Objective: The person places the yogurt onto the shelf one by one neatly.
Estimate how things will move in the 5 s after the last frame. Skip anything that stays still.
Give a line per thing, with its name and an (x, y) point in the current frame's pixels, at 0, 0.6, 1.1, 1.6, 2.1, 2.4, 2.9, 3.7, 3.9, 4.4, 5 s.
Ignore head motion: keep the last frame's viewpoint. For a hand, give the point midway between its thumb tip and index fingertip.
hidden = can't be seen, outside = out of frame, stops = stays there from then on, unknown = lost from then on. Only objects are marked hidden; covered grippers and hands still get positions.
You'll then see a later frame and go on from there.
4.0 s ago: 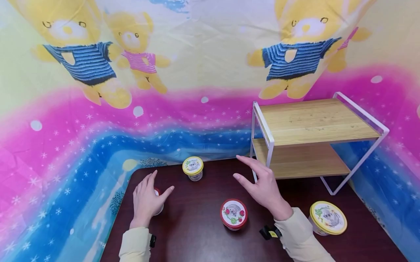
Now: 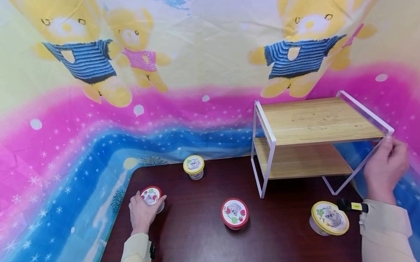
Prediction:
red-lidded strawberry yogurt cup: (152, 199) (153, 199) (153, 199) (152, 199) (152, 200) (152, 199) (152, 200) (154, 199) (155, 197) (158, 192) (163, 186)
left hand: (153, 195) (153, 196) (152, 197) (152, 199) (152, 199) (152, 199) (152, 200) (153, 198) (154, 195) (156, 190) (161, 183)
right hand: (392, 139) (390, 131) (387, 132) (386, 133) (385, 133) (385, 133) (385, 134) (383, 134) (383, 134) (384, 133) (386, 132)

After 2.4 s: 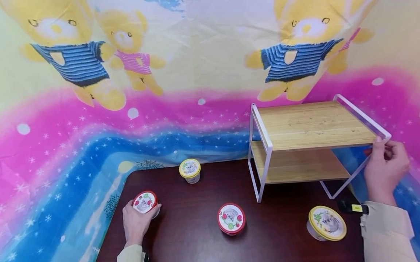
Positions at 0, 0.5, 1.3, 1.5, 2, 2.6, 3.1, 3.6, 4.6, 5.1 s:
red-lidded strawberry yogurt cup: (146, 205) (146, 206) (148, 204) (149, 202) (152, 197) (157, 191) (164, 185) (170, 183) (186, 183) (196, 183)
left hand: (147, 204) (146, 205) (148, 203) (149, 200) (151, 195) (156, 187) (163, 182) (171, 180) (189, 179) (198, 179)

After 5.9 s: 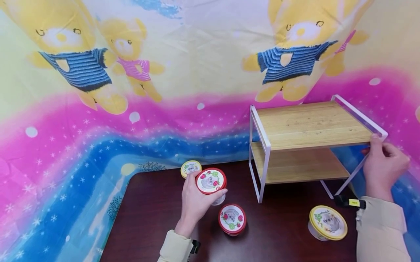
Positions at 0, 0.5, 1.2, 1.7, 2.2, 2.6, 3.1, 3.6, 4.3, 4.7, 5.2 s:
red-lidded strawberry yogurt cup: (212, 184) (225, 186) (243, 195) (252, 200) (262, 198) (267, 196) (276, 194) (287, 193) (295, 187) (300, 189) (304, 188)
left hand: (215, 180) (228, 184) (247, 191) (257, 196) (267, 194) (272, 192) (280, 190) (290, 190) (300, 184) (304, 187) (308, 185)

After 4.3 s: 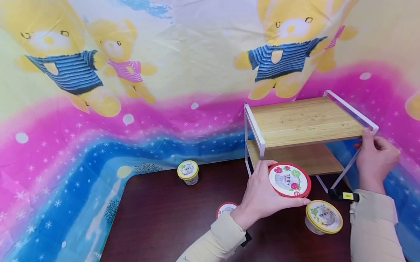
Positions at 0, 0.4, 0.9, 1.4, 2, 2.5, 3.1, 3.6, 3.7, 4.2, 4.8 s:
red-lidded strawberry yogurt cup: (289, 183) (294, 185) (297, 184) (300, 177) (300, 166) (304, 162) (304, 148) (298, 135) (296, 133) (295, 122) (292, 113)
left hand: (294, 180) (298, 183) (302, 181) (304, 174) (303, 161) (308, 157) (307, 143) (302, 130) (301, 127) (298, 114) (295, 104)

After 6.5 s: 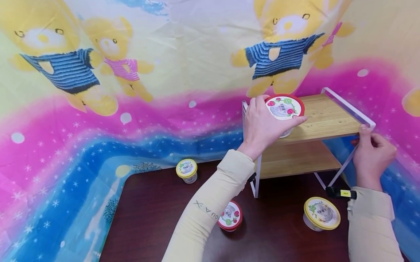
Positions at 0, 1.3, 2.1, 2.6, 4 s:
left hand: (289, 105) (287, 105) (283, 96) (274, 100) (255, 129)

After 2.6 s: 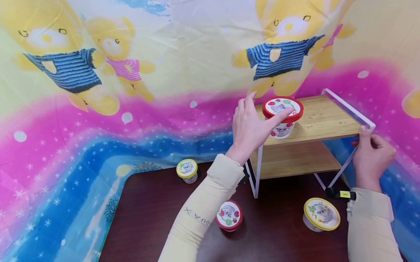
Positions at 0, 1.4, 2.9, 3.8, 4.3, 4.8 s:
left hand: (275, 100) (255, 129) (216, 146) (197, 152) (186, 156) (181, 153)

